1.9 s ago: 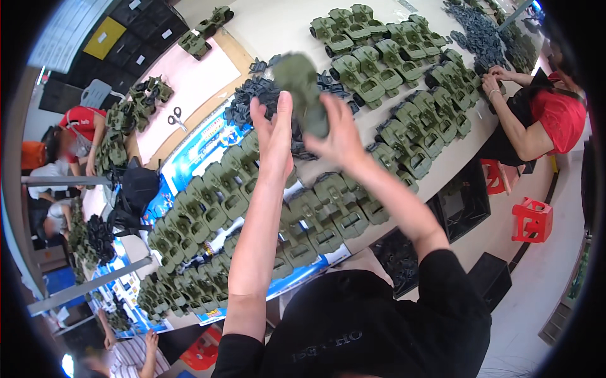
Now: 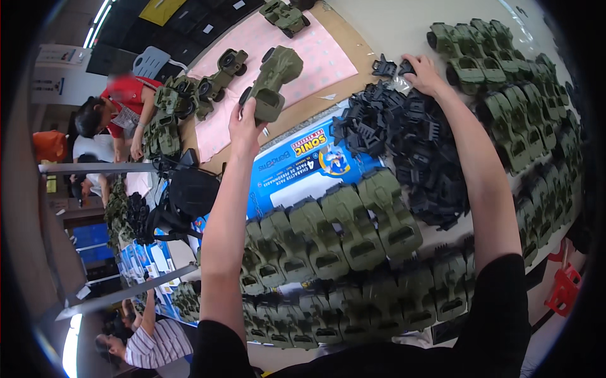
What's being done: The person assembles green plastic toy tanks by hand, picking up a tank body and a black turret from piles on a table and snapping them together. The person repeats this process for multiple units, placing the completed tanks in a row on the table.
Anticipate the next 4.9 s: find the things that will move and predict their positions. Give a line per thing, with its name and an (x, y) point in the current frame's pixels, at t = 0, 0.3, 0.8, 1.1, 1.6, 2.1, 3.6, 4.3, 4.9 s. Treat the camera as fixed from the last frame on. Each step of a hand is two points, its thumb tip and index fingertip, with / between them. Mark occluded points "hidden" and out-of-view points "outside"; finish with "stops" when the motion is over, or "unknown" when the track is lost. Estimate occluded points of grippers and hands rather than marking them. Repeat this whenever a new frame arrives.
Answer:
green toy vehicle: (273, 83) (336, 201) (365, 359) (346, 339) (381, 374) outside outside outside outside
black plastic toy part: (405, 69) (401, 122) (458, 289) (438, 340) (406, 312) (404, 320) (407, 338) (412, 354) (409, 346)
left hand: (248, 98)/(246, 98) (309, 256)/(271, 228) outside/(277, 330) (288, 354)/(317, 317) (404, 368)/(370, 336) outside/(369, 338) outside/(366, 343) outside/(379, 348) outside/(378, 343)
right hand: (406, 73)/(406, 53) (404, 104)/(385, 107) (464, 305)/(467, 266) (439, 352)/(442, 322) (418, 319)/(395, 305) (419, 328)/(394, 311) (425, 344)/(393, 321) (416, 367)/(400, 344) (419, 355)/(398, 339)

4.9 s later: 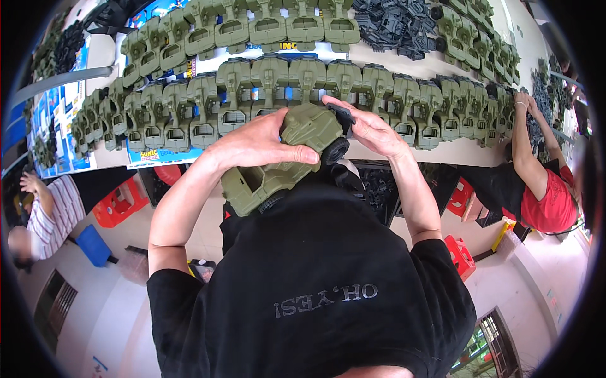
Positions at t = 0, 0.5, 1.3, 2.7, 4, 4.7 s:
green toy vehicle: (284, 159) (287, 159) (317, 163) (448, 62) (490, 47) hidden
black plastic toy part: (341, 116) (340, 113) (350, 158) hidden hidden hidden
left hand: (318, 163)/(299, 120) (322, 161)/(300, 119) (298, 173)/(316, 123) (444, 64)/(412, 25) (328, 69)/(326, 65) outside
right hand: (355, 127)/(326, 112) (357, 122)/(326, 109) (369, 103)/(326, 109) (430, 95)/(461, 82) (486, 40)/(499, 36) outside

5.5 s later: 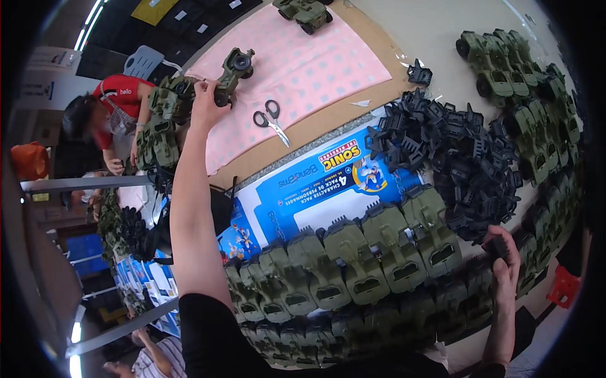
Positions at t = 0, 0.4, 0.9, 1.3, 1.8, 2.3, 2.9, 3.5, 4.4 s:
green toy vehicle: (230, 76) (366, 283) (416, 369) (414, 360) outside outside outside outside outside
black plastic toy part: (496, 249) (469, 245) (454, 344) (433, 354) (486, 349) (467, 358) outside (453, 365) (452, 362)
left hand: (227, 106)/(220, 83) (304, 272)/(326, 287) (371, 352)/(396, 371) (437, 352)/(377, 330) outside/(438, 360) outside/(427, 361) outside/(425, 357) outside/(419, 365) outside/(418, 365)
right hand: (497, 265)/(490, 229) (466, 230)/(441, 218) (444, 366)/(424, 336) (410, 368)/(425, 339) (522, 319)/(480, 334) (492, 342)/(466, 344) outside/(440, 375) (454, 374)/(447, 356) (456, 343)/(439, 353)

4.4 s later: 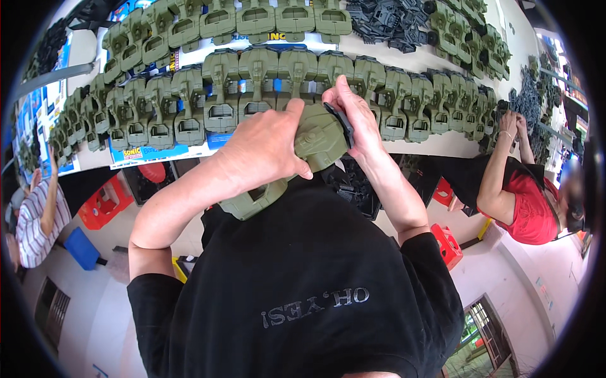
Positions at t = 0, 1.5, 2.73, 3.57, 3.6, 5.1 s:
green toy vehicle: (292, 156) (215, 156) (173, 167) (182, 174) (182, 174) (356, 40)
black plastic toy part: (341, 123) (293, 119) (249, 111) (239, 138) (240, 138) hidden
left hand: (302, 172)/(295, 111) (245, 168)/(235, 112) (210, 175)/(195, 129) (209, 180)/(199, 135) (208, 182)/(200, 136) (351, 52)/(303, 5)
right hand: (347, 76)/(323, 102) (281, 59)/(273, 102) (274, 74)/(235, 95) (231, 99)/(212, 108) (229, 101)/(210, 111) (314, 89)/(366, 61)

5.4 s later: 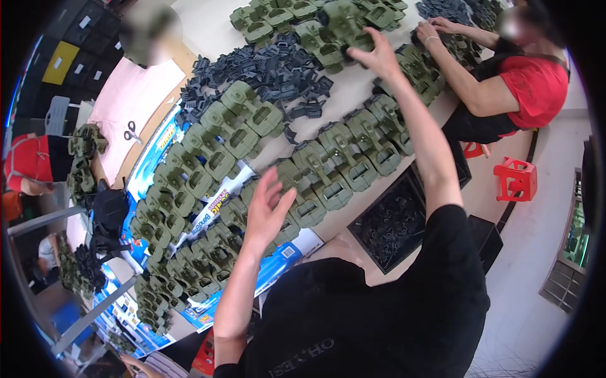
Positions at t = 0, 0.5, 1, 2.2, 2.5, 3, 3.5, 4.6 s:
green toy vehicle: (348, 26) (362, 29) (371, 12) stops
pair of green toy vehicles: (241, 118) (241, 118) (241, 118) (241, 118) (241, 118) (233, 109) (260, 102) outside
left hand: (292, 195)/(271, 170) (245, 257)/(242, 247) (179, 177)/(179, 172) unknown
right hand: (348, 55)/(363, 31) (342, 36)/(355, 18) (192, 109)/(186, 95) (206, 114)/(196, 103) (207, 89)/(203, 75) (246, 116)/(261, 103) (247, 122)/(258, 111) outside

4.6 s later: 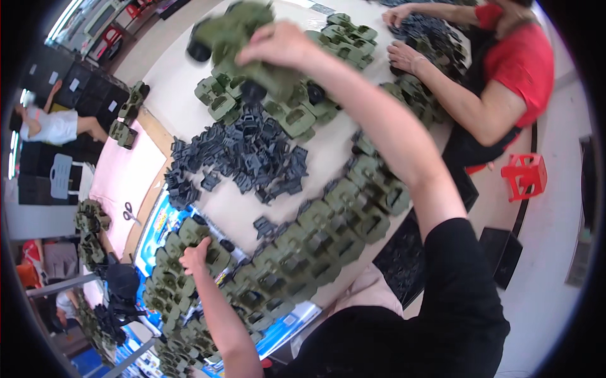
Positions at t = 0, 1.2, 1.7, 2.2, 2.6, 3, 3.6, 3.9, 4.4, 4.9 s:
pair of green toy vehicles: (248, 52) hidden hidden hidden hidden hidden hidden (311, 17) stops
pair of green toy vehicles: (197, 251) (197, 251) (206, 223) (210, 218) (216, 223) (219, 217) (245, 25) outside (345, 5) outside
pair of green toy vehicles: (170, 276) (170, 276) (186, 265) (189, 264) (187, 265) (185, 263) (180, 279) (178, 284) (174, 281) (136, 140)
left hand: (208, 241)/(192, 252) (193, 252)/(189, 255) (193, 247)/(184, 256) (194, 253)/(190, 263) (195, 251)/(191, 265) (196, 254)/(188, 259) (193, 261)/(188, 272) (189, 274)/(189, 285) (183, 268)/(181, 277) (142, 132)/(141, 135)
right hand: (241, 64)/(252, 50) (223, 170)/(227, 160) (199, 230)/(211, 208) (206, 229)/(201, 195) (210, 238)/(214, 210) (216, 230)/(222, 217) (249, 29)/(260, 21) outside (346, 9)/(351, 4) outside

